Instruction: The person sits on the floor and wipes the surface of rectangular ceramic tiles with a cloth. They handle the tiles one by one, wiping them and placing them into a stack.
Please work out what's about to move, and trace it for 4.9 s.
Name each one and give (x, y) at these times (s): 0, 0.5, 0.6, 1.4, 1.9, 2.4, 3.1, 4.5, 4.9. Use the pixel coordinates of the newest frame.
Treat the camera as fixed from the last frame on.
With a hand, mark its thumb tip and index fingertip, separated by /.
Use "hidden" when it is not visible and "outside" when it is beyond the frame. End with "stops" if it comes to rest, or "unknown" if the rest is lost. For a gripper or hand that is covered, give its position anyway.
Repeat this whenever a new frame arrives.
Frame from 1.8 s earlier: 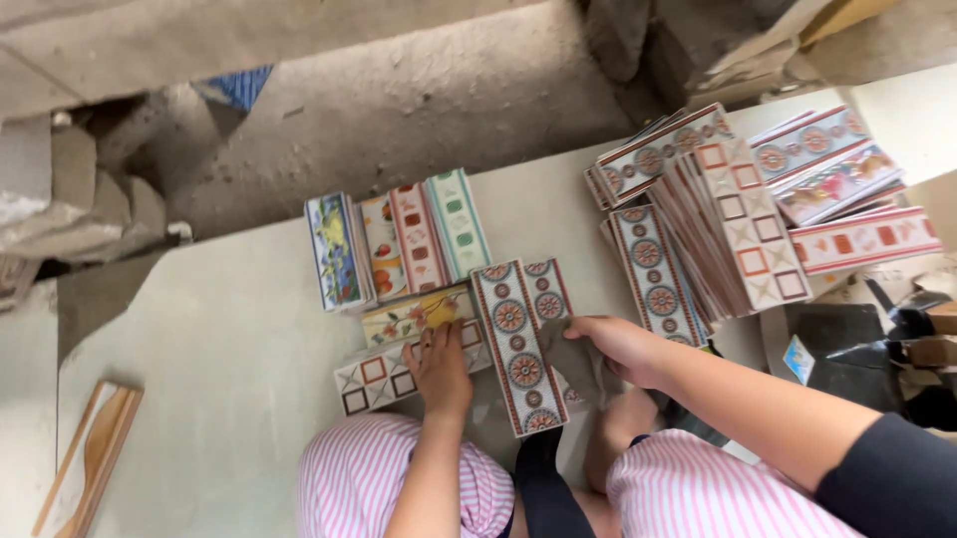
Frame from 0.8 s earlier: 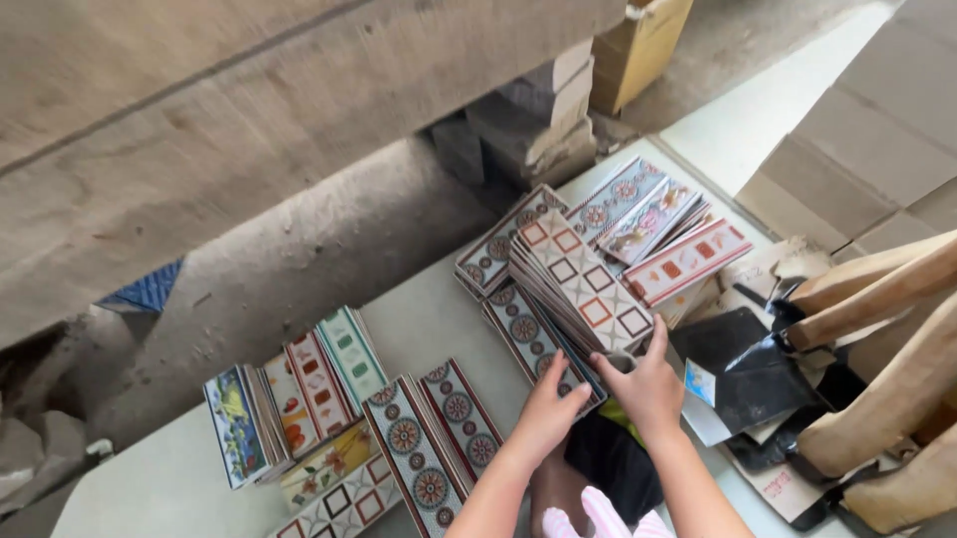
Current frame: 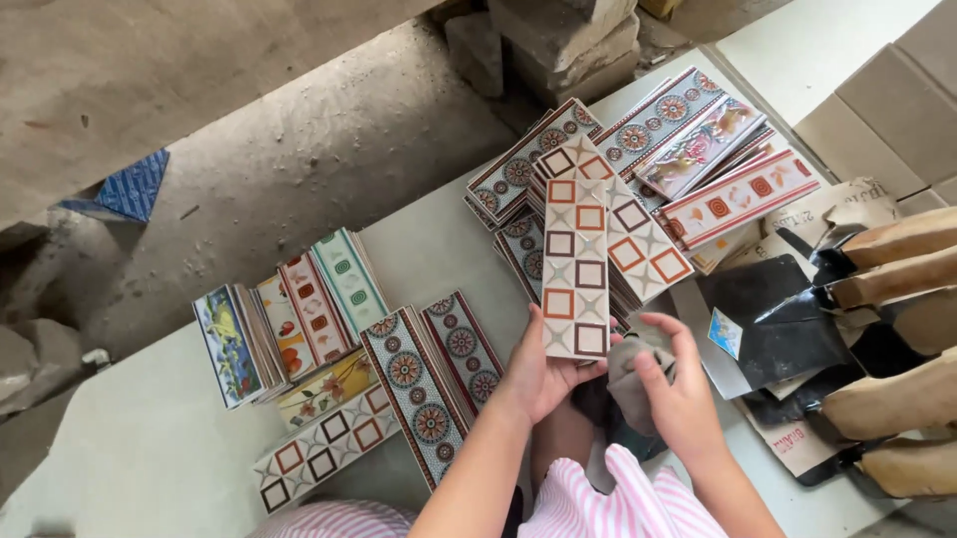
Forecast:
grey cloth: (636, 377) (573, 386) (575, 404) (631, 412) (633, 392) (640, 361) (532, 400) (619, 317) (530, 353)
tile with orange and brown squares: (576, 269) (577, 263) (564, 270) (644, 300) (636, 347) (609, 366) (536, 368) (538, 379) (506, 368)
left hand: (536, 301)/(603, 310) (527, 343)/(606, 333) (523, 345)/(593, 328) (593, 414)/(612, 356) (593, 433)/(609, 383) (576, 459)/(601, 419) (508, 462)/(534, 418) (491, 450)/(539, 415) (469, 439)/(521, 407)
right hand: (641, 352)/(644, 319) (578, 397)/(566, 374) (582, 414)/(573, 389) (608, 409)/(625, 389) (621, 389)/(632, 370) (617, 352)/(625, 336) (517, 417)/(532, 394) (596, 309)/(616, 297) (554, 372)/(529, 346)

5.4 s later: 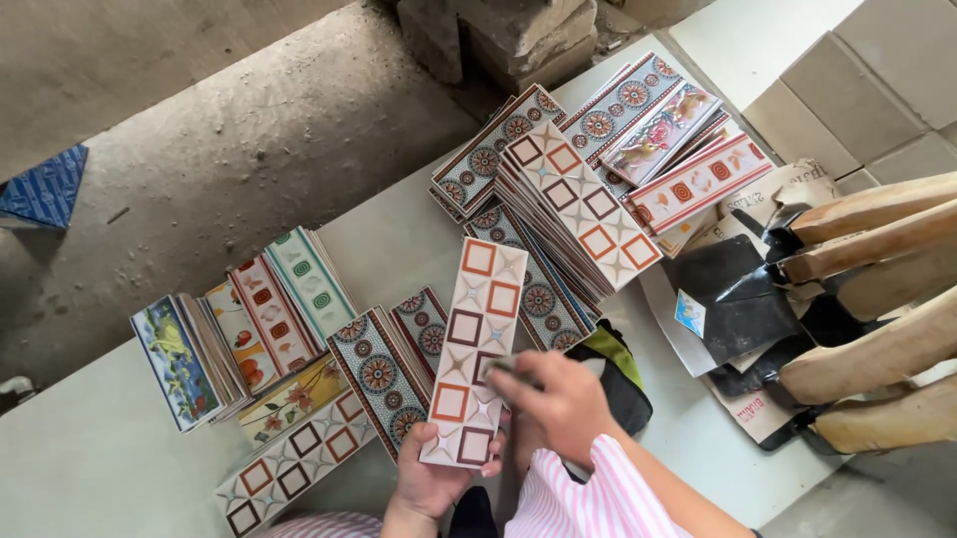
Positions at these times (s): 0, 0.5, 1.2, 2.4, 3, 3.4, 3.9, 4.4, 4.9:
grey cloth: (505, 371) (543, 326) (534, 354) (524, 384) (525, 390) (539, 366) (579, 302) (592, 282) (562, 314)
tile with orange and brown squares: (477, 353) (498, 367) (504, 337) (548, 348) (542, 348) (559, 352) (567, 348) (570, 359) (546, 368)
left hand: (435, 426)/(485, 397) (458, 439)/(509, 413) (467, 417)/(513, 392) (509, 440)/(536, 411) (509, 441)/(537, 395) (524, 450)/(554, 400) (536, 453)/(567, 394) (537, 460)/(570, 415) (518, 469)/(547, 438)
right hand: (515, 388)/(497, 373) (552, 343)/(525, 326) (529, 387)/(505, 367) (512, 396)/(505, 355) (519, 401)/(501, 375) (528, 367)/(522, 338) (567, 307)/(569, 276) (585, 284)/(583, 263) (555, 313)/(550, 298)

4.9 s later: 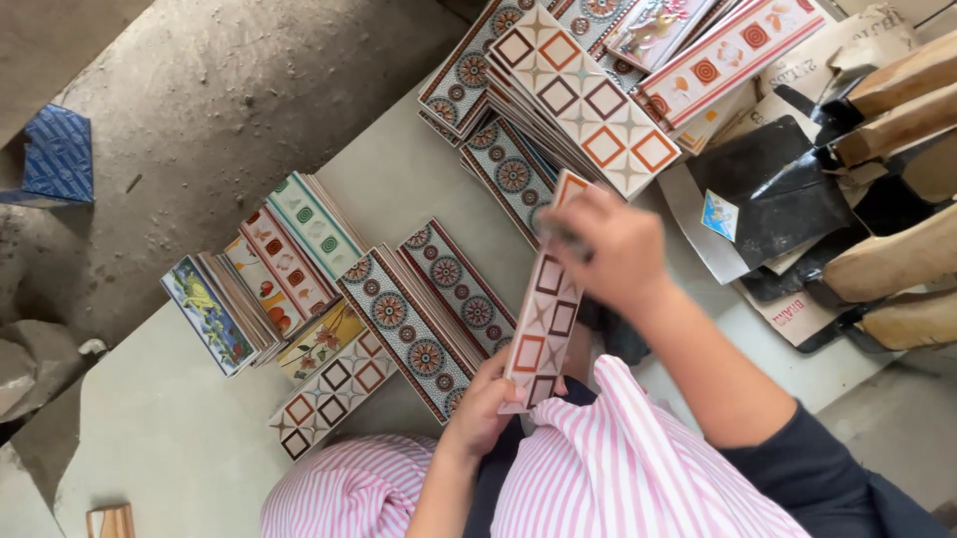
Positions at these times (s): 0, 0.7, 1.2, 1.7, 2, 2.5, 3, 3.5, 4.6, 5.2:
grey cloth: (559, 235) (570, 197) (518, 370) (614, 164) (623, 202) (654, 226) (633, 235) (495, 340) (624, 187) (611, 217)
tile with orange and brown squares: (549, 293) (533, 289) (498, 284) (560, 304) (556, 318) (568, 325) (534, 310) (455, 289) (529, 303) (521, 308)
left hand: (524, 394)/(555, 362) (532, 382)/(523, 309) (529, 377)/(497, 316) (542, 421)/(545, 345) (518, 426)/(536, 364) (506, 435)/(532, 366) (482, 420)/(537, 377) (423, 378)/(476, 351) (473, 382)/(539, 354) (466, 389)/(529, 364)
right hand: (552, 234)/(543, 218) (573, 196)/(549, 177) (507, 389)/(492, 374) (596, 157)/(593, 141) (613, 191)/(598, 184) (642, 215)/(620, 203) (619, 223)/(612, 200) (484, 381)/(478, 344) (603, 178)/(611, 166) (584, 211)/(596, 199)

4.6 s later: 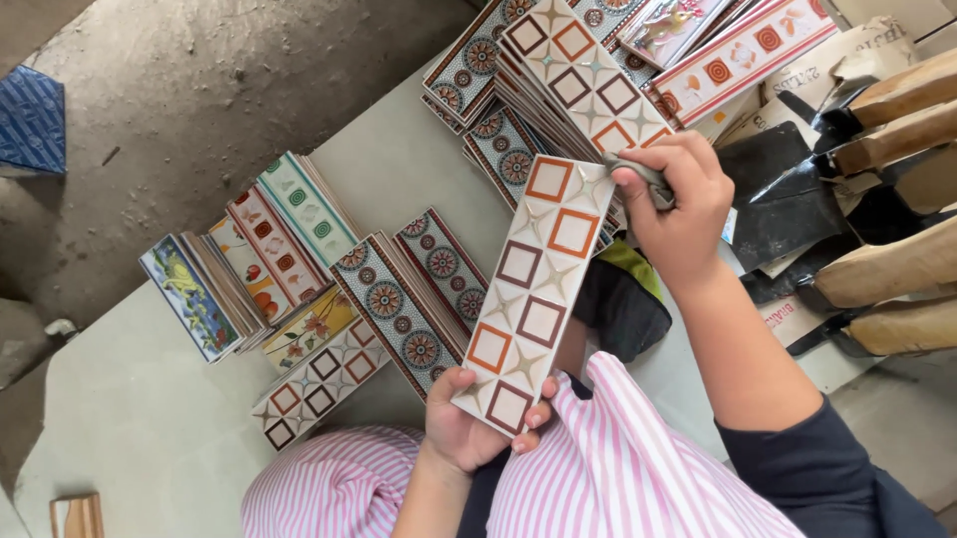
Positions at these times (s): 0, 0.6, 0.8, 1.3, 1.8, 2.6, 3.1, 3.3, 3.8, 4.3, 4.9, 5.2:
grey cloth: (640, 179) (624, 210) (649, 179) (640, 196) (624, 208) (518, 372) (519, 294) (529, 244) (577, 278) (455, 411) (437, 411) (431, 405)
tile with orange and brown squares: (534, 294) (525, 300) (527, 298) (531, 303) (525, 309) (507, 264) (520, 266) (530, 262) (432, 278) (289, 411) (298, 411) (305, 395)
left hand: (474, 374)/(541, 347) (466, 381)/(530, 356) (467, 383)/(530, 355) (468, 386)/(531, 357) (468, 390)/(530, 354) (468, 339)/(507, 314) (490, 349)/(536, 326) (501, 358)/(543, 338) (426, 378)/(477, 316) (346, 416)/(325, 386) (344, 405)/(326, 404) (361, 389)/(338, 402)
right hand: (620, 169)/(627, 158) (598, 202)/(609, 191) (627, 154)/(629, 163) (635, 182)/(633, 181) (612, 206)/(619, 187) (507, 387)/(493, 375) (496, 297)/(496, 279) (515, 241)/(517, 228) (538, 199)/(538, 195) (385, 407)/(379, 407) (375, 401)/(367, 377) (378, 386)/(368, 359)

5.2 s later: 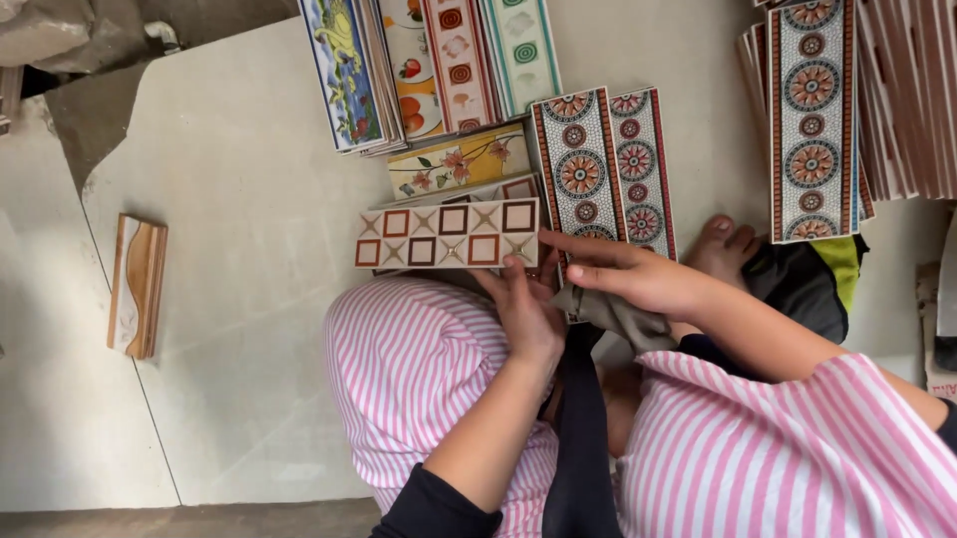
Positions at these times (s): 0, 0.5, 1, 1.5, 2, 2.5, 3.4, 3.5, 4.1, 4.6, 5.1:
grey cloth: (610, 314) (624, 313) (626, 295) (627, 302) (707, 258) outside outside outside outside outside outside
tile with orange and brown squares: outside outside outside outside outside outside (862, 153) (878, 150) outside (888, 63) outside
left hand: (514, 257)/(467, 257) (534, 247)/(481, 239) (459, 247)/(453, 182) (446, 231)/(456, 182) (567, 232)/(552, 125) (872, 246)/(877, 178) (847, 125)/outside (868, 123)/outside outside (894, 45)/outside outside
right hand: (567, 268)/(545, 230) (577, 262)/(545, 244) (574, 241)/(549, 240) (590, 252)/(562, 257) (727, 174)/(688, 156) outside outside outside (885, 299)/(933, 200) outside outside

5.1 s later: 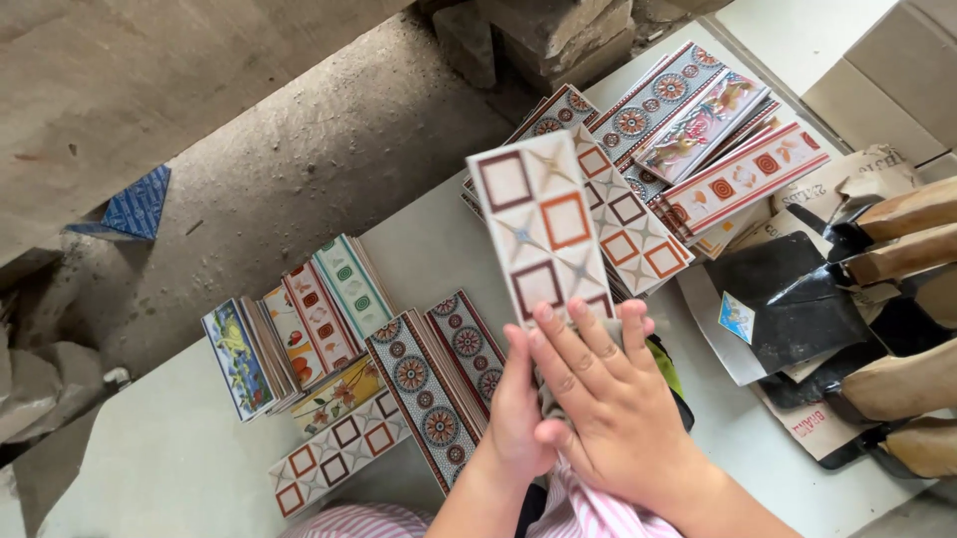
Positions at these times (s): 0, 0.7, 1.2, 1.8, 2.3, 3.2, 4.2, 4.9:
grey cloth: (576, 366) (539, 459) (571, 309) (665, 268) (527, 298) (568, 244) (504, 444) (503, 329)
tile with orange and brown squares: (553, 276) (540, 350) (530, 387) (545, 390) (509, 365) (487, 355) (404, 330) (494, 347)
left hand: (514, 326)/(628, 315) (476, 346)/(517, 320) (514, 380)/(551, 405) (503, 398)/(566, 404) (458, 356)/(530, 372) (441, 358)/(527, 364) (367, 337)/(437, 308) (463, 421)/(523, 378)
right hand: (539, 436)/(527, 332) (492, 400)/(485, 319) (544, 259)/(556, 254) (738, 216)/(680, 225) (500, 350)/(493, 302) (542, 306)/(524, 275) (496, 443)/(480, 434) (506, 336)/(467, 319)

